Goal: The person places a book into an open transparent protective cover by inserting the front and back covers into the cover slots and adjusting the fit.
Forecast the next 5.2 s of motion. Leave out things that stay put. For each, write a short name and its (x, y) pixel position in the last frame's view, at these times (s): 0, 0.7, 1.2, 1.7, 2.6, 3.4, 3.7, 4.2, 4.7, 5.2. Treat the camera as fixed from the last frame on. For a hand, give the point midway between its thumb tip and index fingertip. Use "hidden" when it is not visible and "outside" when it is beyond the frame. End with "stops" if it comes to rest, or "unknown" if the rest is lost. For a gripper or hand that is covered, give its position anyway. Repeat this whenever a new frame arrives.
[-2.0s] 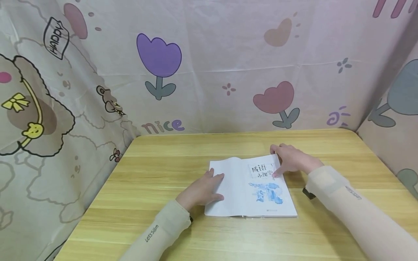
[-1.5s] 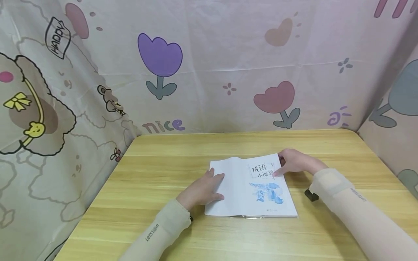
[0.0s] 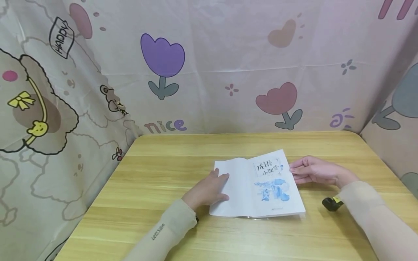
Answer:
yellow paperback book: (253, 186) (257, 184) (256, 183) (254, 182) (249, 182) (238, 183) (233, 186) (232, 188) stops
right hand: (286, 174) (284, 166) (278, 162) (271, 159) (258, 157) (237, 161) (229, 164) (223, 167) (218, 169) (217, 170)

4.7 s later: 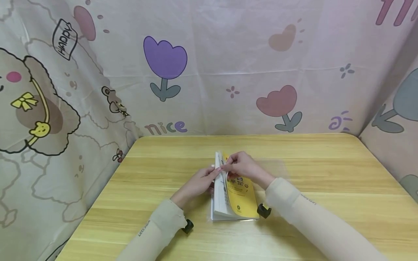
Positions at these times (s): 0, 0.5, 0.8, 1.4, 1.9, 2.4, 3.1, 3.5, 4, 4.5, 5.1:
left hand: (219, 172) (218, 172) (217, 176) (210, 177) (207, 181) (202, 182) (228, 168) (239, 169) (240, 174) (242, 176) (245, 181)
right hand: (220, 170) (218, 171) (219, 170) (225, 166) (237, 166) (240, 167) (244, 168) (246, 171) (249, 174) (263, 185) (265, 187)

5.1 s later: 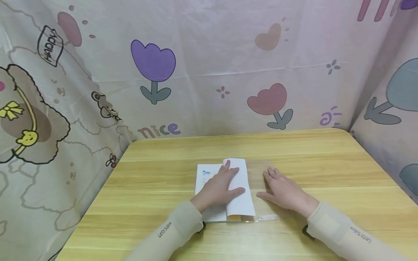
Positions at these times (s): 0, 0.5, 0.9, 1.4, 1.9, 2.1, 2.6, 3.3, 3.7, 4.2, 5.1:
left hand: (238, 180) (240, 182) (241, 182) (241, 184) (242, 184) (242, 183) (243, 183) (246, 183) (247, 182) (246, 181) (234, 189)

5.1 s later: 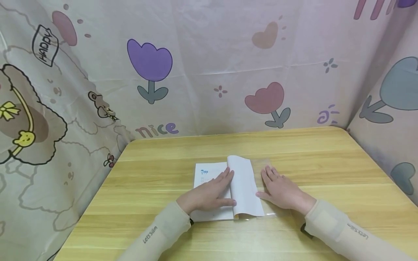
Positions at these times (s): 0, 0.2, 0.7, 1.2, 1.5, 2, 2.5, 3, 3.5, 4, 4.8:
yellow paperback book: (230, 189) (230, 190) (230, 189) (231, 189) (233, 188) (236, 188) (238, 187) (240, 186) (241, 185) stops
transparent plastic book cover: (237, 190) (237, 190) (237, 190) (237, 190) (237, 189) (238, 189) (239, 188) (241, 186) (242, 185) stops
right hand: (256, 185) (256, 184) (256, 184) (256, 184) (257, 183) (257, 183) (256, 182) (255, 180) (261, 175) (269, 165) (267, 180)

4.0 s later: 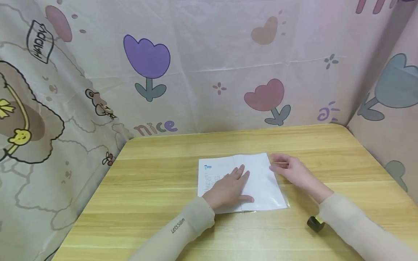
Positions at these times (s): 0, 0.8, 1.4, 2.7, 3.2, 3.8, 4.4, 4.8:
yellow paperback book: (241, 183) (242, 181) (247, 181) (260, 180) (257, 179) (244, 181) stops
transparent plastic book cover: (242, 183) (243, 181) (248, 181) (261, 180) (257, 179) (245, 181) (241, 182) (241, 182)
left hand: (248, 187) (247, 182) (235, 178) (220, 182) (220, 182) (219, 177) (213, 179) (218, 172)
right hand: (268, 163) (266, 178) (271, 175) (286, 170) (275, 157) (255, 163) (241, 178) (238, 185)

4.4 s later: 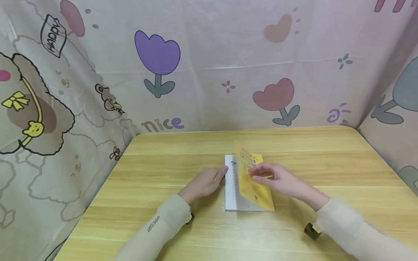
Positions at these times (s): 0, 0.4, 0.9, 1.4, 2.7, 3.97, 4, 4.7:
left hand: (220, 178) (225, 171) (224, 173) (230, 182) unknown
right hand: (248, 177) (246, 185) (250, 189) (267, 192) (267, 193) (265, 196) (264, 196) (262, 198)

